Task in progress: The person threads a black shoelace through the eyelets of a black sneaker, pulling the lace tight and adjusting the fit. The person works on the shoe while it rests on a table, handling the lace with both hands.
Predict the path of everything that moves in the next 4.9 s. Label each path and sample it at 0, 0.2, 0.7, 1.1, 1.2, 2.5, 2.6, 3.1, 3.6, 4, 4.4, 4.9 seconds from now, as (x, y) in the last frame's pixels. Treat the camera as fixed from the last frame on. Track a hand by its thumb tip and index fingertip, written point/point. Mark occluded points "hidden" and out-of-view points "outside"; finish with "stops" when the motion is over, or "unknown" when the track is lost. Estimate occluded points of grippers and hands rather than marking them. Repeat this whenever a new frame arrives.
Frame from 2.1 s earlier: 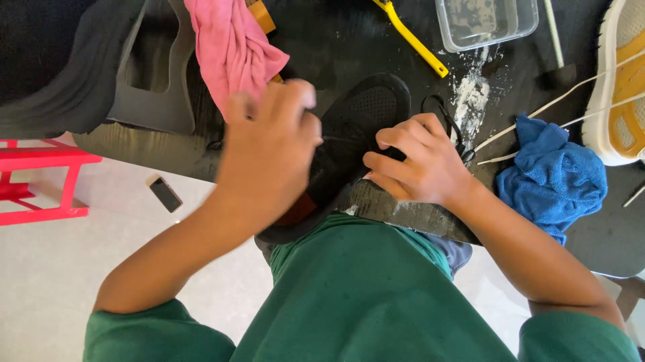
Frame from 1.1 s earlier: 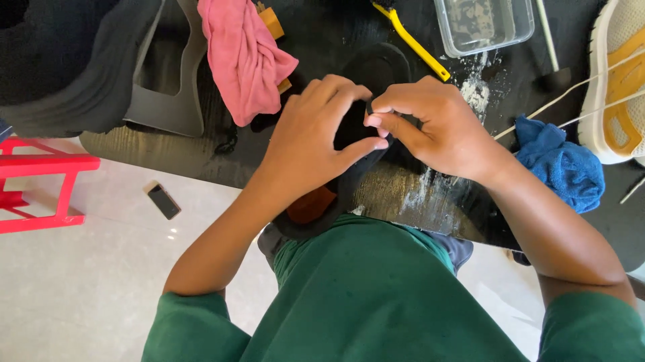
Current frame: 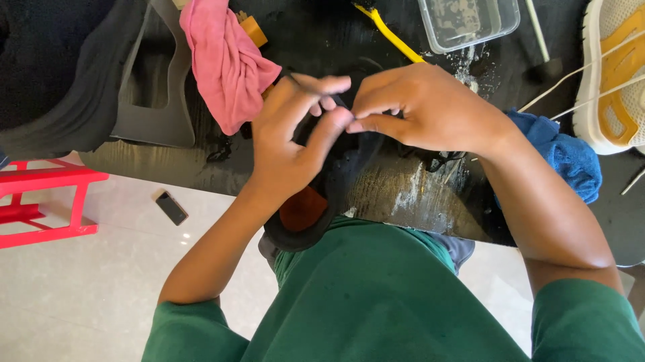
black sneaker with orange insole: (338, 156) (339, 147) (337, 157) (327, 155) (327, 155) (347, 159) (343, 159) (346, 157) (347, 158) (349, 159) (343, 152) (364, 136)
black shoelace: (338, 101) (364, 94) (307, 111) (326, 118) (345, 113) (356, 106) (365, 115) (374, 121) (385, 125) (402, 117) (355, 115) (405, 138)
left hand: (341, 107)/(348, 86) (374, 139)/(367, 128) (333, 108)/(346, 128) (278, 107)/(310, 115) (311, 88)/(332, 94) (361, 112)/(358, 125) (361, 105)/(337, 133) (358, 101)/(361, 108) (362, 101)/(362, 109) (358, 102)/(364, 112) (319, 80)/(334, 90) (402, 168)/(378, 173)
right hand: (353, 131)/(353, 132) (362, 108)/(357, 111) (357, 142)/(344, 114) (356, 130)/(358, 132) (353, 128)/(354, 125) (388, 140)/(389, 111) (396, 145)/(391, 108) (425, 138)/(428, 137) (398, 148)/(403, 132) (435, 101)/(434, 107) (550, 64)/(543, 92) (461, 117)/(414, 139)

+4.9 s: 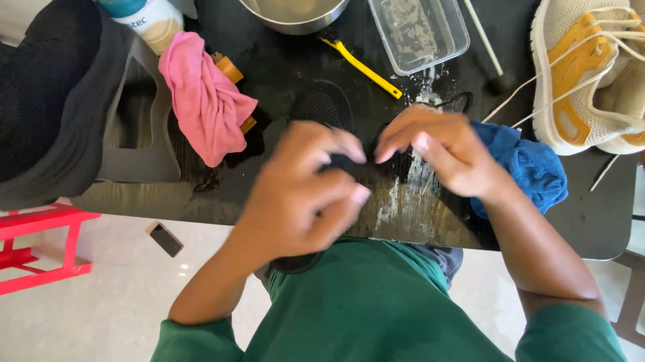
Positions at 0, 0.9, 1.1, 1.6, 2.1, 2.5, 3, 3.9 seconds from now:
black sneaker with orange insole: (328, 163) (305, 188) (282, 197) (293, 208) (294, 197) (302, 181) (305, 179) (298, 175)
black shoelace: (371, 159) (403, 152) (366, 144) (329, 195) (337, 168) (408, 139) (327, 134) (305, 136)
left hand: (364, 189)/(345, 195) (319, 218)/(310, 214) (292, 196)/(286, 168) (313, 196)/(312, 201) (302, 149)/(295, 157) (290, 166)/(285, 163) (306, 150)/(294, 132) (292, 149)/(287, 133)
right hand: (415, 137)/(381, 158) (429, 9)/(418, 59) (312, 143)/(341, 164) (333, 205)/(287, 174) (364, 116)/(344, 139) (583, 98)/(560, 102) (321, 139)/(314, 135) (314, 140)/(301, 125)

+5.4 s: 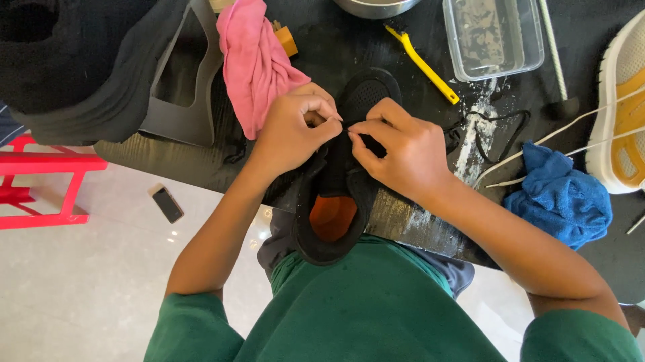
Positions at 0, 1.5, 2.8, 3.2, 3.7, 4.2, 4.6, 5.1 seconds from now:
left hand: (334, 120)/(340, 124) (326, 118)/(331, 118) (321, 130)/(326, 117) (325, 125)/(329, 115) (332, 129)/(336, 121) (329, 136)/(325, 119) (330, 129)/(330, 115) (338, 124)/(333, 135)
right hand: (355, 131)/(356, 131) (378, 113)/(372, 113) (351, 133)/(347, 129) (346, 133)/(347, 133) (350, 129)/(357, 135) (351, 125)/(346, 128) (355, 125)/(357, 129) (354, 125)/(358, 126)

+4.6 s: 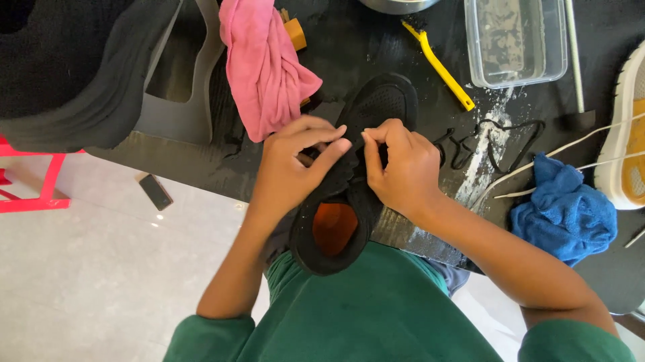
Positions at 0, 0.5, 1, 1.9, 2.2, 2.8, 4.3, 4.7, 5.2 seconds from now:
black sneaker with orange insole: (351, 173) (351, 177) (348, 175) (349, 172) (348, 174) (352, 175) (358, 194) (359, 190) (357, 184)
black shoelace: (363, 134) (356, 131) (356, 128) (362, 133) (362, 133) (360, 138) (364, 149) (369, 140) (372, 141)
left hand: (344, 141)/(345, 126) (354, 136)/(347, 146) (347, 126)/(348, 144) (352, 129)/(357, 139) (350, 132)/(361, 134) (352, 143)/(353, 121) (370, 169)/(366, 158) (372, 173)/(346, 154) (382, 181)/(358, 147)

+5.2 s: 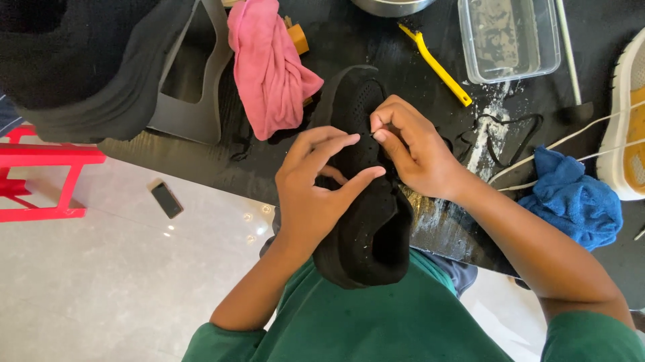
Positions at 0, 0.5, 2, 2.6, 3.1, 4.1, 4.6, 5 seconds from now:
black sneaker with orange insole: (358, 173) (361, 169) (377, 156) (401, 145) (401, 146) (405, 149) (385, 148) (393, 150)
black shoelace: (372, 134) (371, 134) (382, 178) (407, 173) (408, 179) (414, 182) (394, 184) (402, 189)
left hand: (380, 167)/(356, 135) (382, 165)/(356, 132) (373, 182)/(369, 173) (392, 192)/(384, 175) (402, 202)/(393, 187) (410, 208)/(405, 199) (387, 210)/(378, 200) (398, 214)/(389, 205)
right hand: (379, 128)/(370, 130) (377, 126)/(375, 129) (390, 175)/(395, 173) (410, 171)/(427, 169) (421, 168)/(415, 180) (433, 172)/(421, 186) (396, 187)/(401, 177) (422, 174)/(410, 181)

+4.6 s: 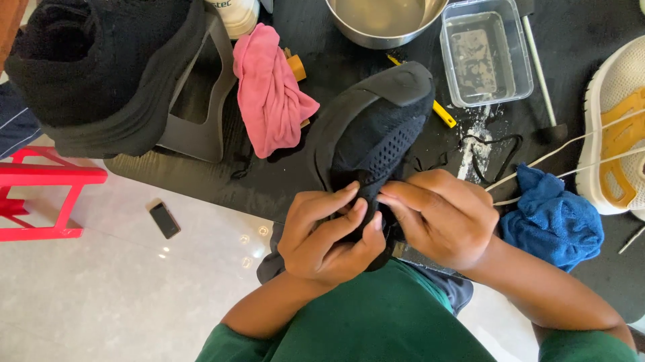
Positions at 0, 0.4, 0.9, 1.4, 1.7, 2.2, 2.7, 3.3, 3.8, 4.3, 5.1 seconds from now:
black sneaker with orange insole: (371, 161) (378, 163) (378, 160) (381, 159) (376, 156) (387, 169) (387, 169) (393, 141) (379, 140) (370, 157) (368, 180)
black shoelace: (380, 194) (388, 198) (388, 190) (395, 186) (397, 188) (401, 203) (405, 209) (431, 200) (409, 164) (391, 188) (412, 164)
left hand: (373, 217)/(365, 209) (383, 221)/(375, 213) (376, 207)/(371, 198) (388, 212)/(383, 212) (397, 212)/(387, 207) (400, 231)/(386, 218) (403, 237)/(388, 225) (421, 212)/(404, 205) (376, 248)/(376, 225) (396, 145)/(382, 58) (369, 177)/(339, 133)
right hand: (382, 197)/(387, 188) (404, 184)/(395, 191) (409, 183)/(398, 188) (409, 181)/(403, 187) (408, 171)/(398, 180) (408, 189)/(400, 195) (421, 193)/(409, 204) (434, 147)/(432, 151) (387, 165)/(419, 147) (383, 204)/(394, 181) (395, 220)/(403, 226)

